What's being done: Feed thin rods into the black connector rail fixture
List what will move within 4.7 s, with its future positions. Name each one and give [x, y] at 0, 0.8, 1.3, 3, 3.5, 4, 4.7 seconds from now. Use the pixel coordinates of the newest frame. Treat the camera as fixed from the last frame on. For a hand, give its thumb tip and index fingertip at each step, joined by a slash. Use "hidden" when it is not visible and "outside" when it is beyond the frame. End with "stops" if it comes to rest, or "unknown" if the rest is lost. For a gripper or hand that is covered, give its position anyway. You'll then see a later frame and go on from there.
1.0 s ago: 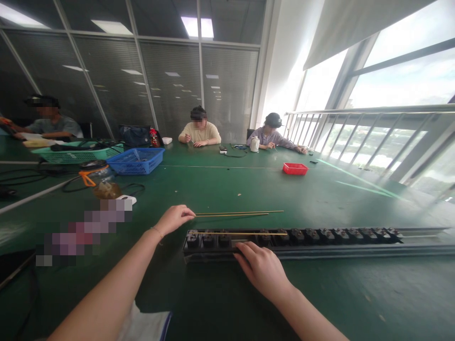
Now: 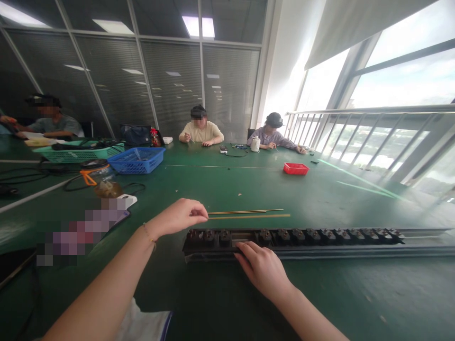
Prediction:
black connector rail fixture: [313, 244] [313, 244] [316, 244] hidden [378, 247] stops
long thin brass rod: [238, 211] [238, 211] [238, 211] [238, 211] [229, 212] [234, 216] [338, 209]
medium thin brass rod: [227, 213] [227, 213] [227, 213] [227, 213] [220, 213] [225, 215] [328, 213]
short thin brass rod: [245, 217] [220, 214] [219, 213] [219, 213] [212, 214] [215, 215] [319, 217]
left hand: [206, 219]/[205, 221] [194, 214]/[192, 212] [190, 213]/[193, 214] [189, 214]/[192, 214] [178, 212]/[182, 212] [180, 212]/[183, 212] [179, 209]/[184, 206]

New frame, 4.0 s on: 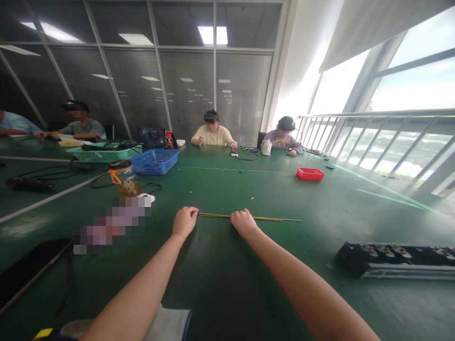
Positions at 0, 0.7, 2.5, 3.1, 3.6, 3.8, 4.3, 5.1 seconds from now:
black connector rail fixture: [408, 261] [408, 261] [435, 263] [390, 258] [346, 255] [342, 255] stops
long thin brass rod: [249, 219] [366, 218] [280, 236] [280, 236] [280, 236] [280, 236] [282, 236] [260, 213]
medium thin brass rod: [239, 218] [354, 222] [267, 236] stops
short thin brass rod: [229, 217] [343, 226] [255, 236] stops
left hand: [196, 212]/[199, 212] [195, 210]/[199, 207] [198, 210]/[201, 209] [199, 211]/[202, 210] [203, 209]/[203, 209] [215, 209]/[214, 211] [227, 233]/[225, 235] [216, 208]/[216, 212]
right hand: [229, 226]/[230, 217] [374, 230]/[351, 214] [408, 262]/[405, 266] [302, 261]/[311, 260] [256, 261]/[259, 257] [260, 258]/[260, 254] [261, 257]/[258, 251] unknown

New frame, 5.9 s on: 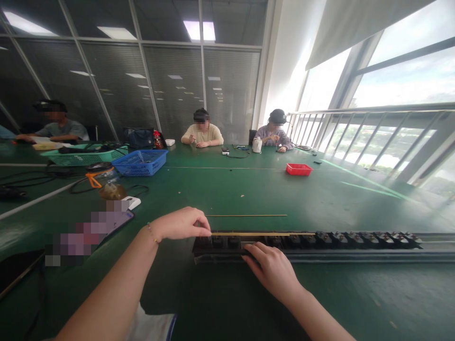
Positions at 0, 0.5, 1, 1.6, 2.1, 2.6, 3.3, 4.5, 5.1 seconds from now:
medium thin brass rod: [255, 233] [254, 223] [231, 217] stops
short thin brass rod: [242, 235] [242, 235] [242, 235] [242, 235] [244, 227] [239, 210] [221, 216] stops
left hand: [210, 231]/[209, 234] [210, 217]/[207, 220] [199, 216]/[198, 219] [204, 208]/[204, 208] [210, 220]/[210, 225] [202, 212]/[201, 217] [189, 211]/[190, 214] [190, 212]/[188, 214] [196, 217]/[194, 213]

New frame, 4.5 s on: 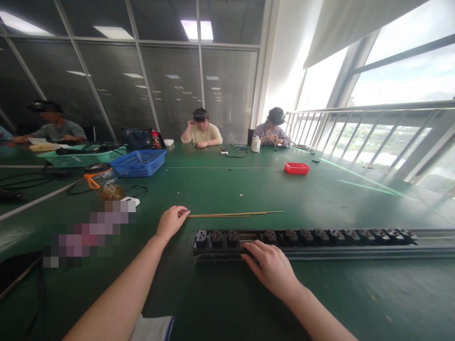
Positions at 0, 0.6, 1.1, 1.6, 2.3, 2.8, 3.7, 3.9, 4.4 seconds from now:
black connector rail fixture: [320, 244] [321, 245] [345, 244] [385, 246] [389, 247] stops
long thin brass rod: [237, 213] [237, 213] [237, 213] [237, 213] [235, 214] [234, 218] [394, 234] [393, 236] [390, 235]
medium thin brass rod: [229, 215] [229, 215] [229, 215] [229, 215] [226, 216] [224, 218] [380, 234] stops
short thin brass rod: [220, 216] [222, 216] [222, 216] [222, 216] [219, 216] [216, 220] [366, 234] [365, 237] [364, 237]
right hand: [246, 254]/[242, 247] [244, 253]/[244, 249] [288, 252]/[284, 249] [377, 262]/[366, 249] [233, 222]/[231, 221] [210, 217]/[213, 214] [391, 247]/[367, 228] [383, 249]/[362, 231] [385, 252]/[364, 229]

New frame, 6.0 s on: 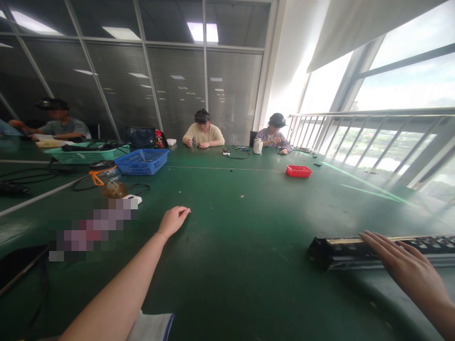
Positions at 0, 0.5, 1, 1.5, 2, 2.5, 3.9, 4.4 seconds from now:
black connector rail fixture: [391, 253] [391, 253] [391, 253] [391, 250] [347, 248] [337, 247] [332, 246] [332, 246]
long thin brass rod: [391, 239] [391, 239] [391, 239] [391, 239] [391, 239] [391, 239] [279, 228] [264, 217]
left hand: [190, 210]/[191, 213] [190, 210]/[191, 213] [190, 210]/[190, 213] [191, 210]/[191, 213] [191, 210]/[191, 214] [210, 213]/[209, 216] [219, 228]/[217, 233] [213, 206]/[214, 212]
right hand: [386, 258]/[363, 234] [389, 258]/[366, 234] [389, 274]/[380, 251] [344, 260]/[347, 256] [265, 253]/[273, 254] [254, 253]/[261, 255] [253, 254]/[256, 249] [253, 253]/[257, 248]

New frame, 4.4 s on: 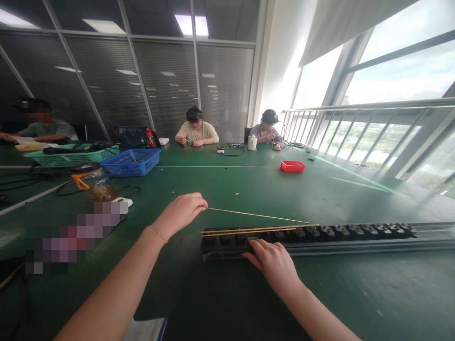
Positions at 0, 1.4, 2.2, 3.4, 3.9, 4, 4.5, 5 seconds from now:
long thin brass rod: [256, 215] [236, 213] stops
medium thin brass rod: [259, 228] [261, 229] [239, 214] [227, 213] stops
short thin brass rod: [248, 231] [248, 231] [248, 231] [251, 231] [238, 213] [228, 213] [220, 214] [215, 213]
left hand: [205, 206]/[206, 212] [216, 229]/[215, 235] [197, 210]/[197, 213] [221, 233]/[221, 235] [205, 209]/[205, 214] [200, 209]/[199, 214] [193, 213]/[193, 215] [178, 212]/[184, 213]

